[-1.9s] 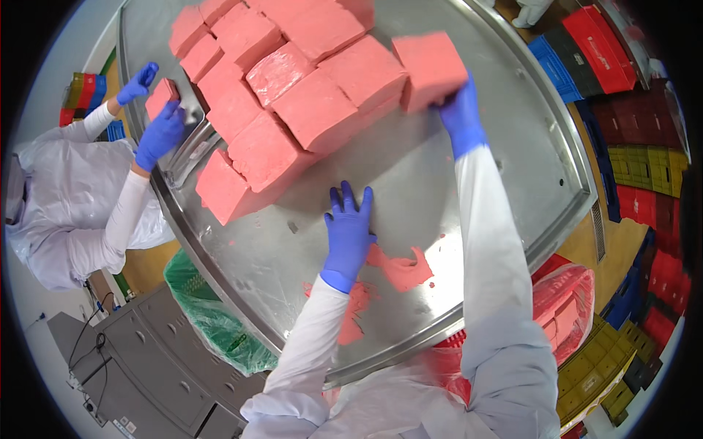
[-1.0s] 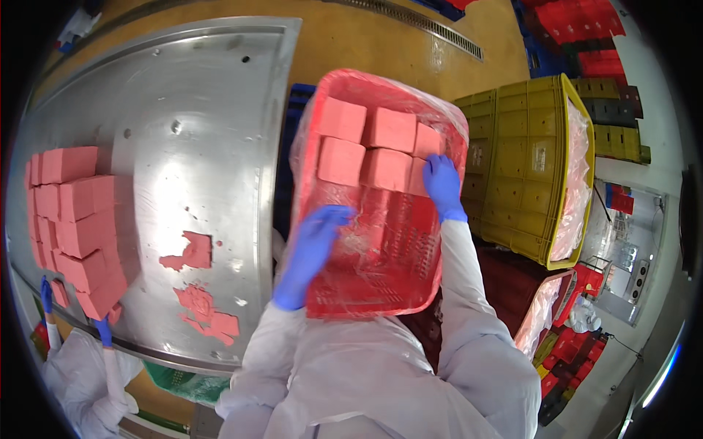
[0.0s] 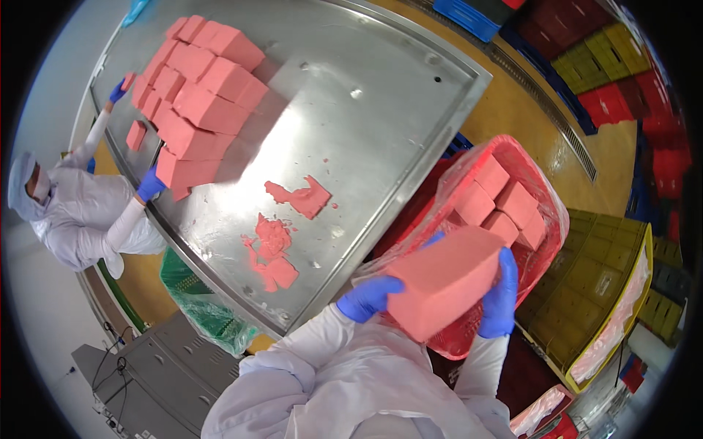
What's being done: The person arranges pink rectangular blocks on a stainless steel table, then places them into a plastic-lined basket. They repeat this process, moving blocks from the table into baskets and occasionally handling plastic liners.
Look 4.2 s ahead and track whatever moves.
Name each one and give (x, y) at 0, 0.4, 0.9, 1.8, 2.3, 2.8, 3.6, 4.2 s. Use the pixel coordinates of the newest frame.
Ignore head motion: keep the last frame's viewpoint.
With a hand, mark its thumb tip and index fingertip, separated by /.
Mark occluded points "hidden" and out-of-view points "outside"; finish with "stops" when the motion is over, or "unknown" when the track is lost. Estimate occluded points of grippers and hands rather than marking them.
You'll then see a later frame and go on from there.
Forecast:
pink rectangular block: (444, 282) (250, 243) (223, 253) (232, 132) stops
pink rectangular block: (500, 228) (500, 228) (500, 228) (494, 234) (478, 236) (479, 257) (220, 218) (211, 159)
left hand: (399, 267)/(429, 257) (223, 242)/(251, 213) (204, 257)/(223, 230) (385, 218)/(392, 204) (460, 273)/(459, 258) (471, 269)/(461, 243) (210, 232)/(222, 216) (237, 206)/(241, 198)
right hand: (505, 253)/(498, 241) (296, 241)/(295, 195) (264, 220)/(266, 207) (508, 232)/(514, 226) (493, 219)/(484, 216) (485, 234)/(470, 231) (252, 206)/(258, 198) (475, 211)/(481, 201)

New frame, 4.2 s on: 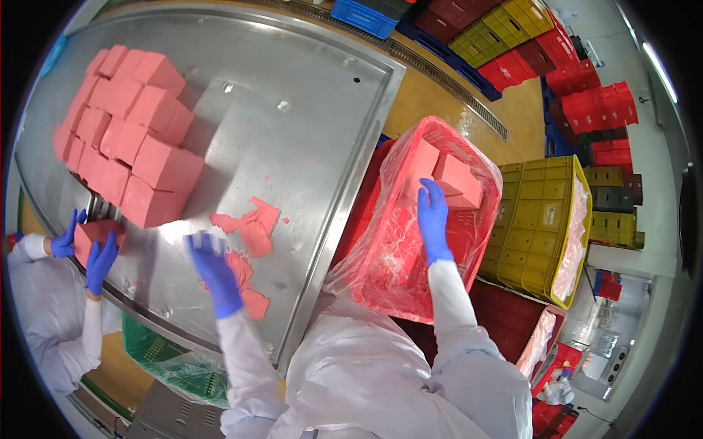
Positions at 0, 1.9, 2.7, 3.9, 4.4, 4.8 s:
pink rectangular block: (416, 184) (211, 311) (212, 356) (114, 220) stops
pink rectangular block: (467, 192) (467, 192) (467, 192) (474, 199) (448, 226) (439, 225)
left hand: (191, 242)/(191, 234) (191, 370)/(184, 332) (195, 395)/(192, 363) (349, 212)/(351, 200) (438, 233)/(438, 229) (437, 240)/(426, 228)
right hand: (422, 191)/(424, 181) (251, 256)/(232, 245) (218, 304)/(217, 295) (474, 194)/(477, 187) (434, 191)/(431, 191) (452, 197)/(447, 201)

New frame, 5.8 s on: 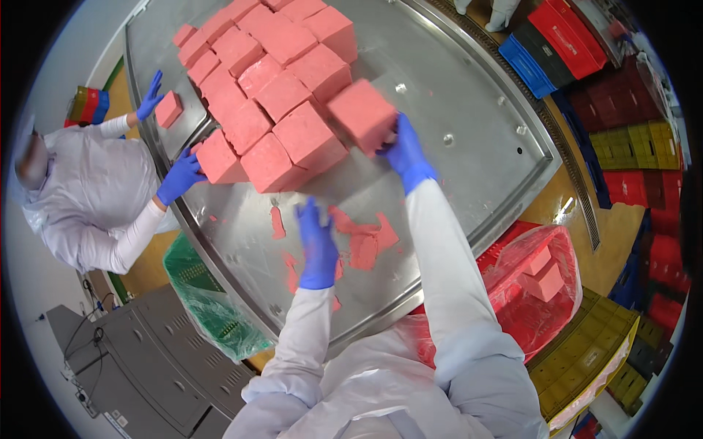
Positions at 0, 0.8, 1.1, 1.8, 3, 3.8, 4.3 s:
pink rectangular block: (362, 115) (340, 107) stops
pink rectangular block: (544, 282) (537, 282) (521, 281) (511, 316) (236, 188) stops
pink rectangular block: (536, 261) (536, 261) (536, 261) (536, 261) (536, 261) (517, 247) (484, 270)
flat pink scraps: (366, 238) (366, 238) (366, 238) (366, 238) (334, 254) (363, 261) (363, 261)
left hand: (320, 206)/(310, 193) (517, 306)/(516, 294) (519, 298)/(510, 284) (513, 321)/(511, 307) (281, 212)/(281, 206) (501, 318)/(505, 307) (492, 285)/(488, 278)
right hand: (404, 114)/(392, 116) (552, 276)/(549, 271) (533, 262)/(526, 258) (537, 306)/(528, 294) (361, 248)/(363, 237) (542, 238)/(535, 233) (501, 248)/(496, 242)

